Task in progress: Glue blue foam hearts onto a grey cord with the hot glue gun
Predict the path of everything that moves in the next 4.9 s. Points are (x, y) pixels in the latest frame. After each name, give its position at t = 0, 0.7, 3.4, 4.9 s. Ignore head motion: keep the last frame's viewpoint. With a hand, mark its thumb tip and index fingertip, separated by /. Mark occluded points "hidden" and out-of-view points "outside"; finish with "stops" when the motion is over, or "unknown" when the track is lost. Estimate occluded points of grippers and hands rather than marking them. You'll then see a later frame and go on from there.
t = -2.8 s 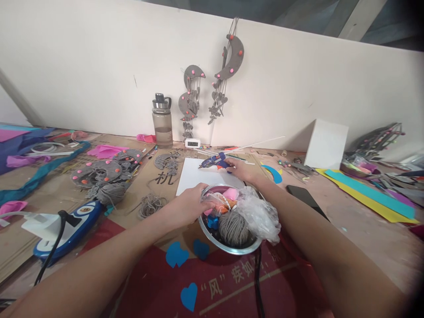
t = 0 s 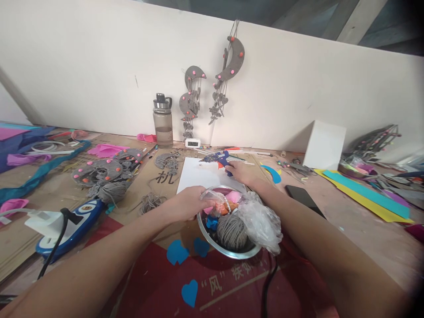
blue hot glue gun: (217, 159) (213, 170) stops
metal bowl of yarn and craft supplies: (233, 222) (232, 222) (240, 153) (244, 153)
left hand: (216, 203)/(209, 206) (216, 204)/(211, 208) (201, 166)/(196, 161) (200, 171)/(199, 169)
right hand: (228, 170)/(226, 171) (224, 172)/(226, 177) (250, 160)/(251, 161) (262, 142)/(260, 140)

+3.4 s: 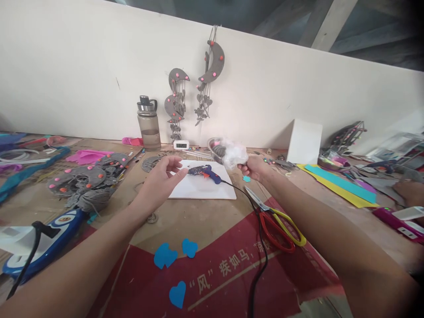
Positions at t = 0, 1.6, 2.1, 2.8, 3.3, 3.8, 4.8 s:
blue foam heart: (178, 294) (178, 294) (178, 294) (178, 294) (184, 275) (183, 272) (191, 249)
left hand: (186, 168)/(182, 162) (185, 172)/(185, 171) (178, 173)/(180, 172) (181, 168)/(182, 169) (177, 171)/(178, 172) (181, 174)/(183, 175) (185, 181)/(187, 181)
right hand: (236, 159)/(237, 160) (246, 141)/(245, 139) unknown

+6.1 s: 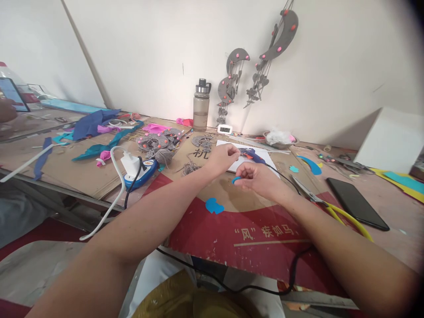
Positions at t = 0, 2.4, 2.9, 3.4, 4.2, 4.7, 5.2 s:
blue foam heart: (237, 179) hidden hidden hidden (252, 156) (254, 154) (258, 155)
grey yarn ball: (164, 156) (173, 148) stops
right hand: (234, 183)/(240, 179) (174, 154)/(173, 143) (167, 149)/(164, 135) (234, 162)/(229, 152) (248, 161)/(246, 153) stops

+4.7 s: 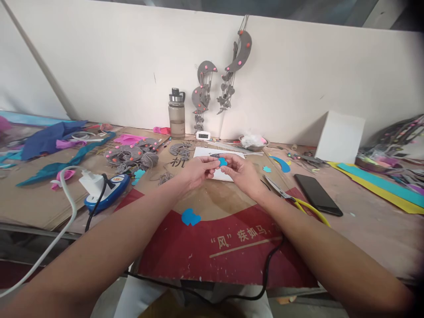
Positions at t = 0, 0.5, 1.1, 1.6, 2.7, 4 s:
blue foam heart: (223, 162) (223, 163) (222, 165) (256, 150) hidden (265, 165)
blue foam heart: (190, 216) (190, 216) (190, 216) (190, 216) (190, 216) (200, 193)
left hand: (224, 162)/(219, 165) (222, 161)/(217, 167) (223, 164)/(217, 170) (219, 158)/(218, 163) (206, 147)/(205, 149) (205, 150)/(205, 152)
right hand: (221, 168)/(219, 156) (221, 169)/(220, 159) (219, 170)/(218, 164) (255, 156)/(253, 149) (246, 150)/(241, 147) (202, 192)/(196, 193)

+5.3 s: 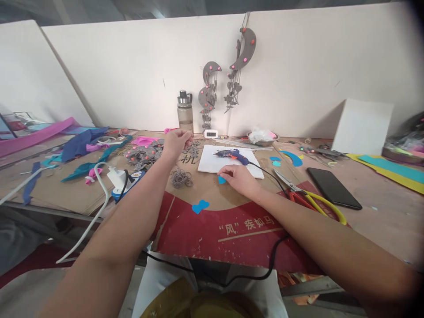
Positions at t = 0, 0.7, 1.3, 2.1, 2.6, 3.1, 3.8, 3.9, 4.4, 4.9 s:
grey foam moon with dangling cords: (190, 148) (190, 148) (190, 148) (190, 148) (190, 148) (190, 148) (190, 148) (190, 148) (191, 143) (191, 129)
left hand: (192, 133)/(192, 138) (174, 123)/(174, 128) (177, 124)/(178, 128) (188, 149)/(190, 152) (191, 157)/(193, 156) (194, 157)/(195, 156) (192, 158)/(193, 156) (189, 153)/(191, 150) (189, 148)/(188, 146) (188, 133)/(186, 130)
right hand: (222, 174)/(219, 177) (204, 155)/(202, 158) (198, 154)/(197, 154) (208, 174)/(207, 178) (209, 182)/(207, 186) stops

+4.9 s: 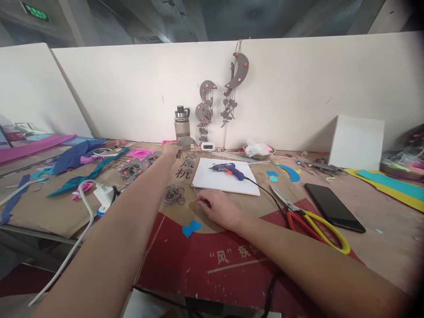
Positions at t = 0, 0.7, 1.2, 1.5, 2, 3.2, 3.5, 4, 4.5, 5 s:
grey foam moon with dangling cords: (187, 143) (188, 127) (191, 136) (188, 145) (187, 142) (182, 163) stops
left hand: (184, 146)/(182, 144) (182, 132)/(183, 130) (186, 136)/(186, 136) (182, 144)/(186, 144) (181, 140)/(186, 141) (187, 150)/(187, 147) (213, 150)/(213, 157) (216, 171)/(212, 179) (218, 179)/(216, 183) (222, 176)/(218, 182)
right hand: (200, 202)/(198, 206) (200, 202)/(198, 206) (201, 203)/(198, 206) (201, 203)/(198, 206) (200, 202)/(197, 206) (201, 200)/(199, 203) (211, 185)/(208, 187) (217, 175)/(217, 175) (221, 175)/(220, 174) (222, 176)/(217, 177)

